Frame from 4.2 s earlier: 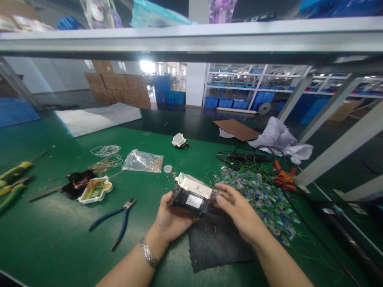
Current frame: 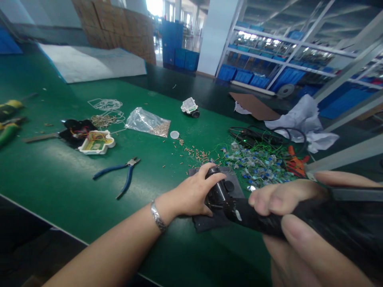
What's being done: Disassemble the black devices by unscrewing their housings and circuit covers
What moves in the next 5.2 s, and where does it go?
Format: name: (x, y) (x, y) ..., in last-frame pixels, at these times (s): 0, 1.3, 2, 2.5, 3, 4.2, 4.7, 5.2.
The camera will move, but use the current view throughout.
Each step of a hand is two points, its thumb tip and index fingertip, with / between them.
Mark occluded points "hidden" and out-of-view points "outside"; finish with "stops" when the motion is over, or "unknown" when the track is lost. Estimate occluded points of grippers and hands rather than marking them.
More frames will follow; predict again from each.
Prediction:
black device with white circuit cover: (218, 190) (220, 192) (226, 198) (225, 198) (224, 197) (224, 192) (218, 187) (214, 183)
left hand: (208, 216)/(225, 175) (222, 213)/(228, 184) (216, 211)/(237, 201) (216, 213)/(237, 201) (215, 215)/(236, 201) (236, 211)/(237, 200) (237, 216)/(241, 198) (233, 213)/(235, 201)
right hand: (274, 206)/(313, 176) (306, 144)/(348, 122) (294, 142)/(322, 124) (270, 143)/(294, 132) (269, 145)/(295, 131) unknown

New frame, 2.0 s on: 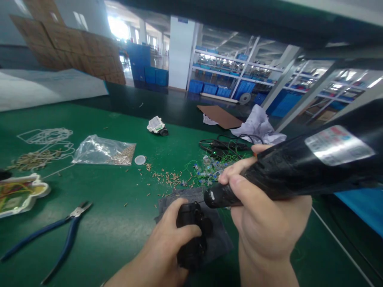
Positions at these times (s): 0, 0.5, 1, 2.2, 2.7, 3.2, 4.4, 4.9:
black device with white circuit cover: (194, 234) (193, 233) (192, 232) (192, 224) (186, 219) (180, 216) (191, 224) (181, 205)
black electric screwdriver: (302, 166) (283, 163) (271, 171) hidden hidden hidden (293, 203) (341, 265)
left hand: (185, 255)/(205, 235) (185, 257)/(204, 235) (184, 259)/(204, 234) (205, 249)/(207, 232) (206, 257)/(209, 229) (199, 256)/(203, 235) (200, 263)/(194, 197) (187, 215)/(176, 184)
right hand: (234, 172)/(254, 148) (214, 174)/(233, 159) (213, 178)/(233, 159) unknown

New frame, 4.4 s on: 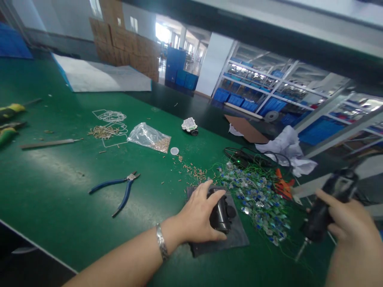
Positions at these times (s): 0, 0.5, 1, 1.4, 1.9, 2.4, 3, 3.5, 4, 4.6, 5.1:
black device with white circuit cover: (220, 212) (215, 195) (215, 194) (206, 187) (209, 189) (214, 188) (203, 185) (206, 197) (192, 181) (191, 176) (193, 171)
black electric screwdriver: (328, 206) (355, 248) stops
left hand: (225, 243)/(225, 192) (221, 203)/(210, 178) (216, 196)/(211, 180) (199, 173)/(200, 171) (204, 177)/(206, 175) (212, 186)/(209, 177) (193, 169)/(199, 167) (189, 172)/(209, 175) (171, 159)/(192, 159) (170, 158)/(189, 156) (176, 158)/(186, 154)

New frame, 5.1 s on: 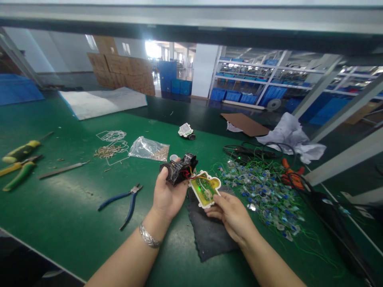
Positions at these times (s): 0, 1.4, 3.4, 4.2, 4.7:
black device with white circuit cover: (187, 175) (209, 178) (207, 190) stops
black electric screwdriver: (341, 229) (341, 229) (363, 185) (238, 155) (236, 157)
left hand: (166, 166)/(177, 160) (195, 179)/(201, 180) (210, 225)/(209, 205) (205, 225)/(211, 198) (207, 224)/(210, 198)
right hand: (210, 194)/(208, 197) (235, 182)/(236, 181) (328, 193)/(344, 187) (234, 162)/(251, 146) (231, 163)/(247, 148)

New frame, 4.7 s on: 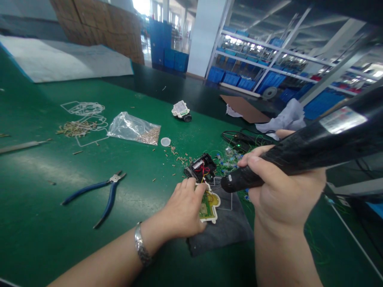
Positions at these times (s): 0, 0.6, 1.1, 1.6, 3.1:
black electric screwdriver: (305, 150) (299, 151) (306, 147) (308, 147) (297, 140)
right hand: (252, 154)/(279, 134) (248, 156)/(274, 136) (253, 155)/(272, 141) (252, 157)/(275, 144) (246, 156)/(259, 143)

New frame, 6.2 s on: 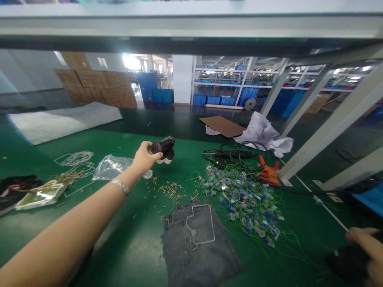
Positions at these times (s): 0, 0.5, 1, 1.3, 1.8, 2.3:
black electric screwdriver: hidden (333, 236) (256, 193) (249, 182) (248, 202) (199, 238)
second black device with white cover: (163, 148) (188, 232) (186, 229) stops
left hand: (159, 152)/(152, 144) (178, 248)/(181, 220) (183, 252)/(182, 215) (184, 249)/(183, 215) (186, 259)/(179, 206) (184, 252)/(184, 212)

